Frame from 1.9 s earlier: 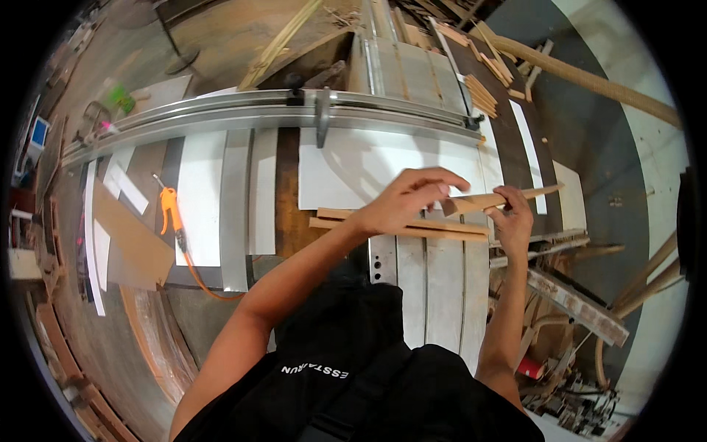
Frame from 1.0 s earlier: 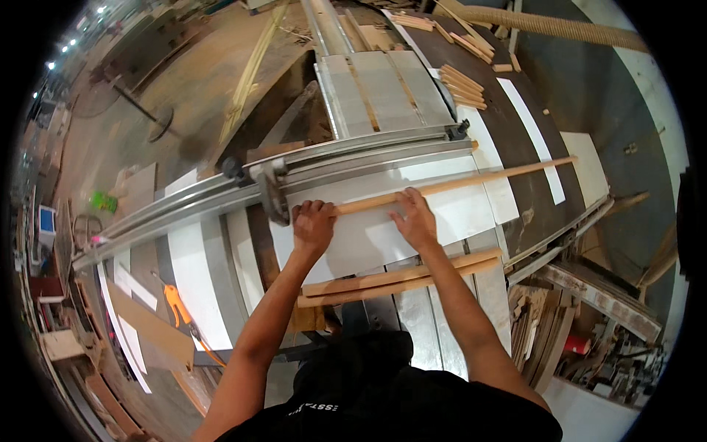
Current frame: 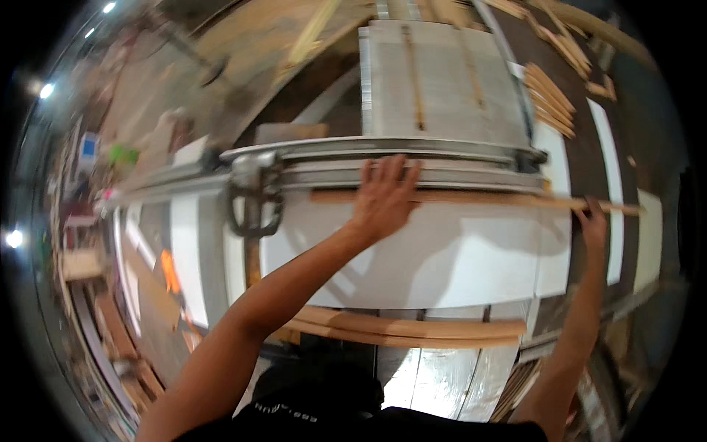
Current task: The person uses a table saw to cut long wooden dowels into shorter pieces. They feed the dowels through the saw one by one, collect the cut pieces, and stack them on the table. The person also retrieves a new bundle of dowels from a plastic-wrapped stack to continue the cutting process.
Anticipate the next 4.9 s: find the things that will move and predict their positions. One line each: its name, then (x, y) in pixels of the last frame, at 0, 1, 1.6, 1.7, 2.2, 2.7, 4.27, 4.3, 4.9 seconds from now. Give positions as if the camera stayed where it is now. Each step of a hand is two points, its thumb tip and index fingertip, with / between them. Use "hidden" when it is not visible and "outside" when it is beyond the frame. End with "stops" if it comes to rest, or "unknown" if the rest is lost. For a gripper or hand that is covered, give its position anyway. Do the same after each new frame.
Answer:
rounded wooden strip: (470, 198) (459, 196) (481, 193) (480, 192) (477, 193) (477, 193) (414, 194) stops
cut rounded wooden strip: hidden hidden hidden hidden hidden hidden (592, 218) (591, 221) (588, 256)
sliding saw table with crosscut fence: (342, 210) (342, 210) (377, 207) (377, 206) (380, 208) (380, 206) (374, 207) (373, 208) (377, 203)
left hand: (415, 202)/(417, 162) (459, 209)/(459, 163) (466, 204)/(462, 159) (466, 205)/(463, 160) (463, 203)/(461, 158) (462, 201)/(460, 157) (461, 197)/(457, 155) (461, 197)/(457, 154) (465, 198)/(465, 157)
right hand: (577, 209)/(585, 195) (568, 210)/(575, 198) (567, 207)/(576, 194) (573, 208)/(582, 195) (575, 207)/(582, 195) (574, 205)/(581, 193) (573, 230)/(583, 215) (571, 235)/(582, 219) (567, 270)/(579, 252)

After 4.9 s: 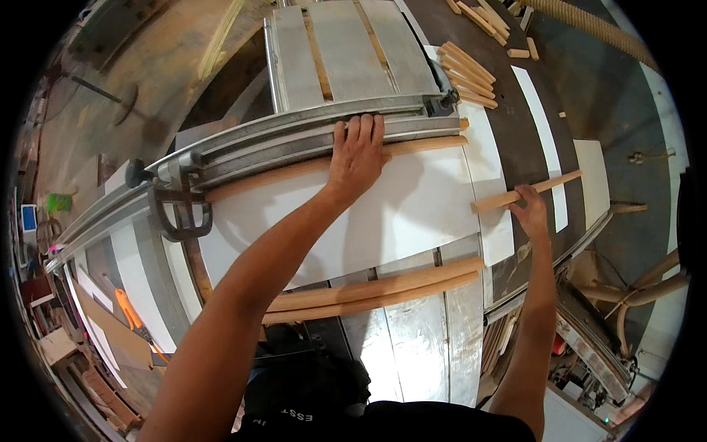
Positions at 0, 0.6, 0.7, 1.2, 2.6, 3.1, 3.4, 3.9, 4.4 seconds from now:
rounded wooden strip: (337, 161) (336, 191) (341, 216) (359, 266) stops
cut rounded wooden strip: (528, 190) (490, 190) (475, 189) (394, 196) (356, 158) (377, 158) (377, 156) (373, 151) (373, 149)
left hand: (388, 157)/(380, 117) (346, 205)/(352, 182) (360, 234)/(359, 207) (336, 232)/(332, 206) (344, 171)/(323, 130) (339, 172)/(318, 130) (336, 171)/(313, 129) (330, 167)/(307, 127) (329, 168)/(305, 127)
right hand: (509, 207)/(518, 188) (468, 205)/(487, 185) (439, 199)/(462, 178) (360, 199)/(369, 186) (416, 146)/(407, 153) (431, 148)/(439, 151) (426, 144)/(424, 150) (419, 140)/(424, 147) (417, 138)/(419, 145)

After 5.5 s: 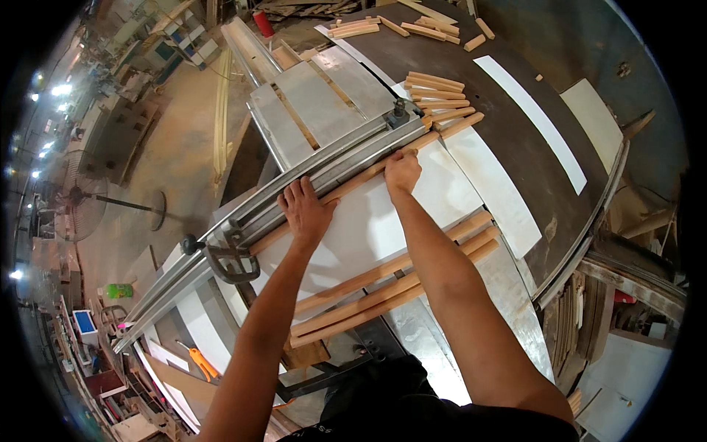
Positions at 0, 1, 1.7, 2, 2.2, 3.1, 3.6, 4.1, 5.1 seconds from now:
cut rounded wooden strip: (348, 186) (349, 190) (380, 271) hidden hidden hidden hidden hidden hidden
bunch of cut wooden strips: (395, 294) (395, 294) (389, 295) (413, 306) (438, 334) (506, 414) (496, 432) (491, 429) (494, 435)
left hand: (335, 201)/(307, 179) (341, 198)/(316, 180) (401, 311)/(380, 266) (421, 333)/(409, 298) (433, 354)/(437, 321) (483, 432)/(505, 413) outside/(489, 437) outside/(479, 439) outside/(476, 436)
right hand: (398, 152)/(408, 155) (406, 151)/(411, 157) (491, 287)/(492, 285) (428, 377)/(437, 368) (419, 383)/(430, 375) outside outside outside outside

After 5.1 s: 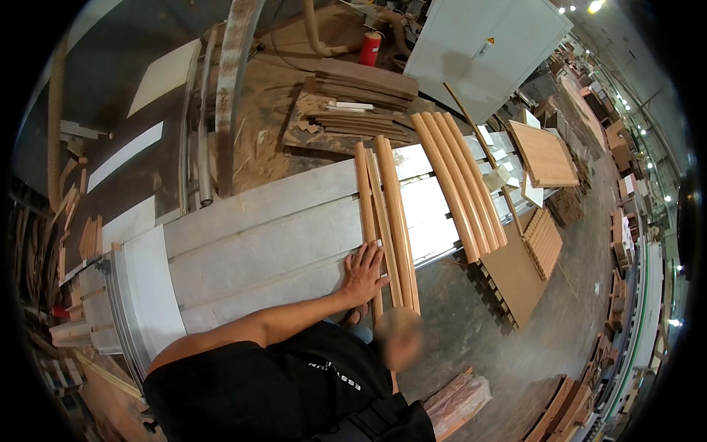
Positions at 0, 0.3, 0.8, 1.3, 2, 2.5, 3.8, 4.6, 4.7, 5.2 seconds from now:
bunch of cut wooden strips: (387, 227) (387, 223) (393, 222) (422, 211) (429, 195) (424, 192) (411, 196) (415, 173) stops
left hand: (390, 278)/(380, 249) (394, 278)/(381, 246) (392, 240)/(382, 214) (410, 213)/(404, 192) (413, 194)/(403, 173) (416, 193)/(402, 171) (420, 196)/(398, 175) (503, 319)/(502, 310) (489, 317)/(486, 307) (463, 310)/(453, 301)
right hand: (397, 331)/(406, 327) (394, 332)/(402, 324) (415, 317)/(410, 313) (458, 290)/(448, 287) (472, 263)/(460, 256) (479, 253)/(465, 251) (417, 372)/(405, 377) (412, 379)/(411, 378) (418, 383)/(418, 382) (456, 378)/(452, 378)

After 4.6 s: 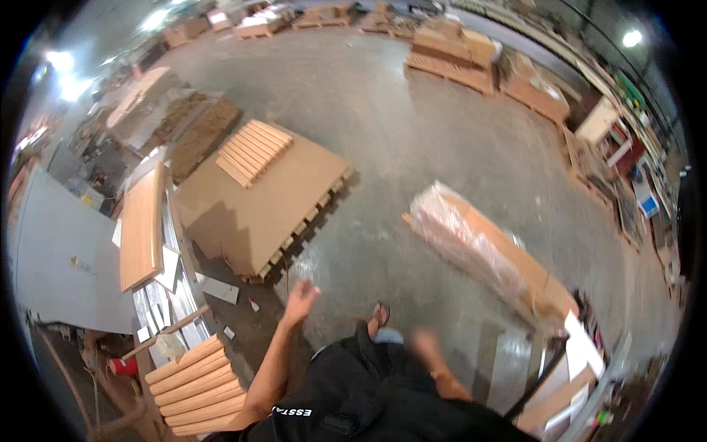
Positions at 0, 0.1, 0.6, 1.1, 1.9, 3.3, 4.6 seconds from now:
long rounded wooden strip: hidden hidden hidden hidden hidden (473, 239) (493, 207)
left hand: (313, 289)/(306, 282) (318, 291)/(311, 289) (325, 296)/(318, 305) (352, 197)/(347, 207) (386, 179)/(380, 184) (429, 211)/(430, 210) (406, 171)/(404, 166)
right hand: (414, 339)/(412, 339) (419, 326)/(419, 324) (411, 273)/(411, 274) (381, 190)/(381, 194) (469, 254)/(463, 260) (451, 233)/(452, 234) (457, 184)/(465, 186)

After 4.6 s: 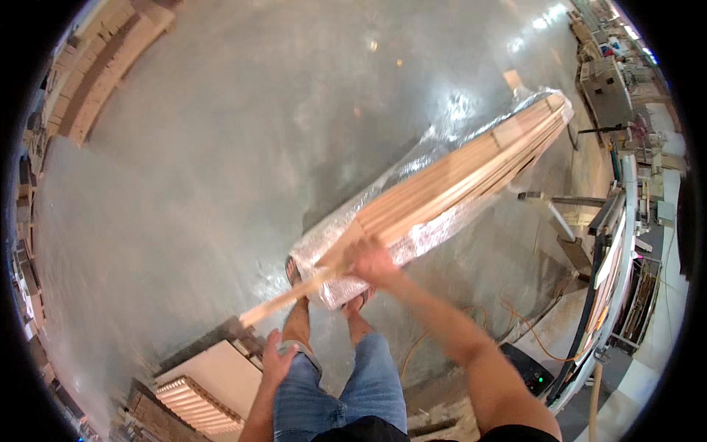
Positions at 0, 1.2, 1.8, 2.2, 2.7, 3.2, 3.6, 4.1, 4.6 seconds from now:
long rounded wooden strip: (414, 230) (397, 335) (487, 253) (547, 384) (505, 433) (561, 400) (590, 364) (588, 356) (578, 357)
right hand: (343, 275)/(346, 252) (388, 283)/(390, 272) (428, 361)/(434, 361) (495, 425)/(502, 424) (505, 433)/(515, 432) (558, 416)/(563, 415) (561, 415)/(565, 414) (569, 404)/(570, 405) (568, 378)/(570, 377)

